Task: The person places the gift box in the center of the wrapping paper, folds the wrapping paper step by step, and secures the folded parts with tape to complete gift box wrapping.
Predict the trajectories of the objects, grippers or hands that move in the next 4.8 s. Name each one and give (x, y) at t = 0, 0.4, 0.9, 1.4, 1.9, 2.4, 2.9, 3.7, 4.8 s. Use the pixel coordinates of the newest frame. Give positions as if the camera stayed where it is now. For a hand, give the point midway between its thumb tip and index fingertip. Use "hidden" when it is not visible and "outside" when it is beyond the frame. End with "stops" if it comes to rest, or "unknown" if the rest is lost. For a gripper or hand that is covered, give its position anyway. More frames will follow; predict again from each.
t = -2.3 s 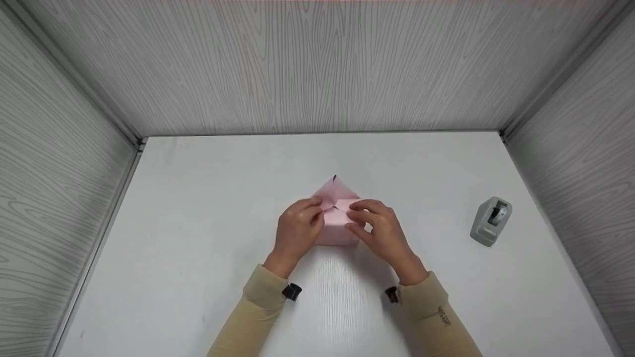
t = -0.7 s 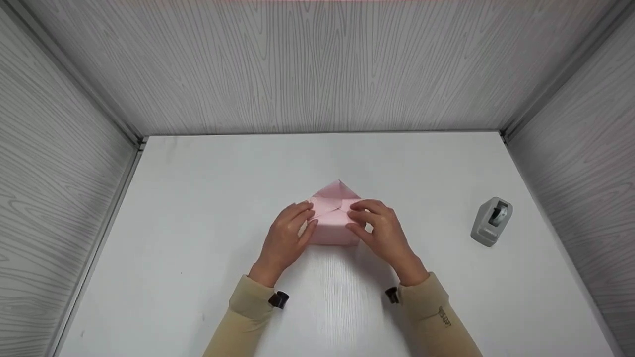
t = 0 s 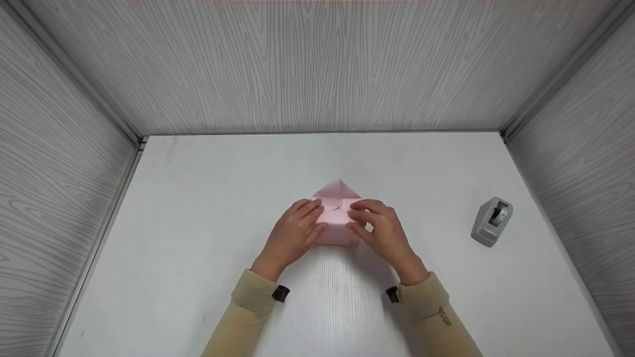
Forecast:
left hand: (321, 211) (331, 210) (313, 194) (317, 189) (319, 190) (321, 187) (325, 184) (331, 178) (330, 187)

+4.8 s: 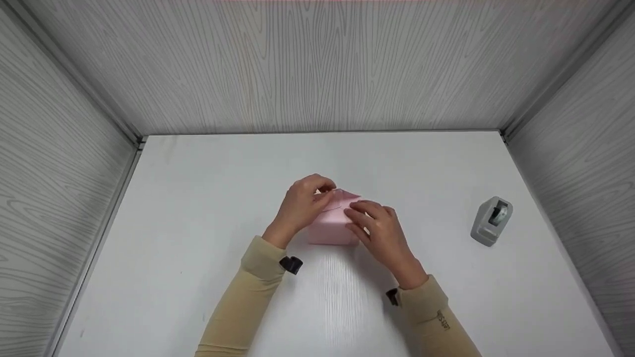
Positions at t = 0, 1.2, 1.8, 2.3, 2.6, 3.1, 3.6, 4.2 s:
left hand: (329, 186) (320, 196) (329, 213) (331, 216) (329, 216) (323, 211) stops

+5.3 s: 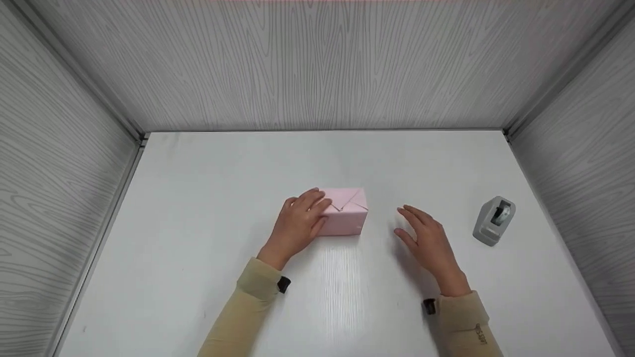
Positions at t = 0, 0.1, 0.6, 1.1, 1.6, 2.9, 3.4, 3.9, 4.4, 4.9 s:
piece of clear tape: hidden hidden hidden (498, 224) (497, 226) (499, 224) (498, 228) (493, 233) stops
right hand: (393, 215) (407, 216) (475, 218) (501, 220) (498, 219) (500, 222) (499, 223) (493, 230) (490, 237) (491, 237)

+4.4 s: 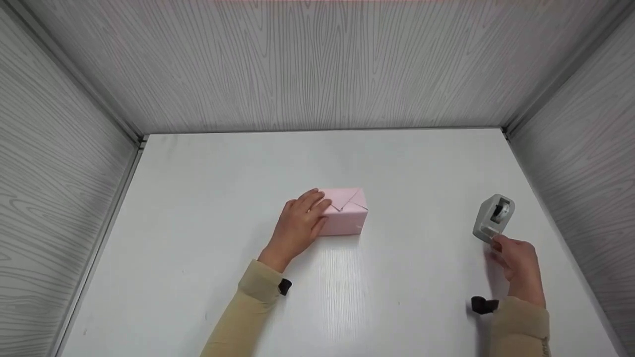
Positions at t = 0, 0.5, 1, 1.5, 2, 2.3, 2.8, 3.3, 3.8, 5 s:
piece of clear tape: (491, 233) (491, 233) (489, 234) (488, 235) (490, 238) (468, 232) (411, 229) (371, 223) (341, 211) (338, 210)
right hand: (490, 235) (491, 235) (488, 236) (491, 237) (490, 241) (461, 230) (406, 224) (365, 221) (338, 211) (335, 206)

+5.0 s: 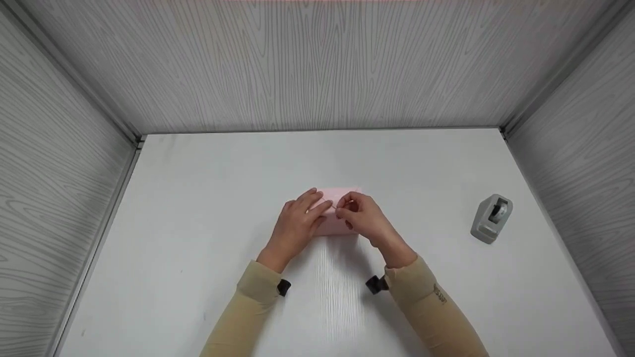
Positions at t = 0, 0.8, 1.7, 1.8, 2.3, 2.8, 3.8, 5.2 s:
left hand: (325, 206) (325, 207) (325, 205) (326, 206) (326, 208) (326, 207) (325, 206) (310, 209)
right hand: (333, 206) (335, 198) (336, 202) (336, 202) (336, 203) (341, 214) (347, 202) (353, 207)

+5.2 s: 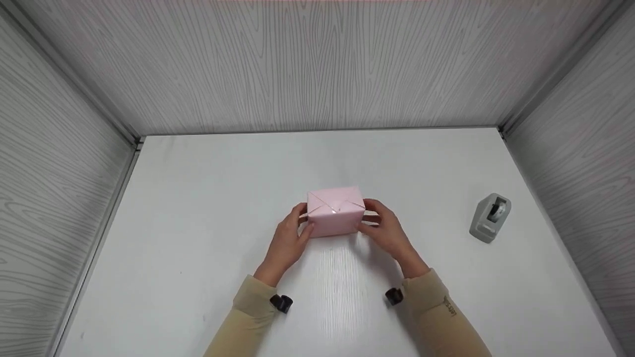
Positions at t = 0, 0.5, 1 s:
gift box in pink wrapping paper: (335, 211) (337, 229) (337, 217)
piece of clear tape: (334, 211) (335, 203) (337, 196)

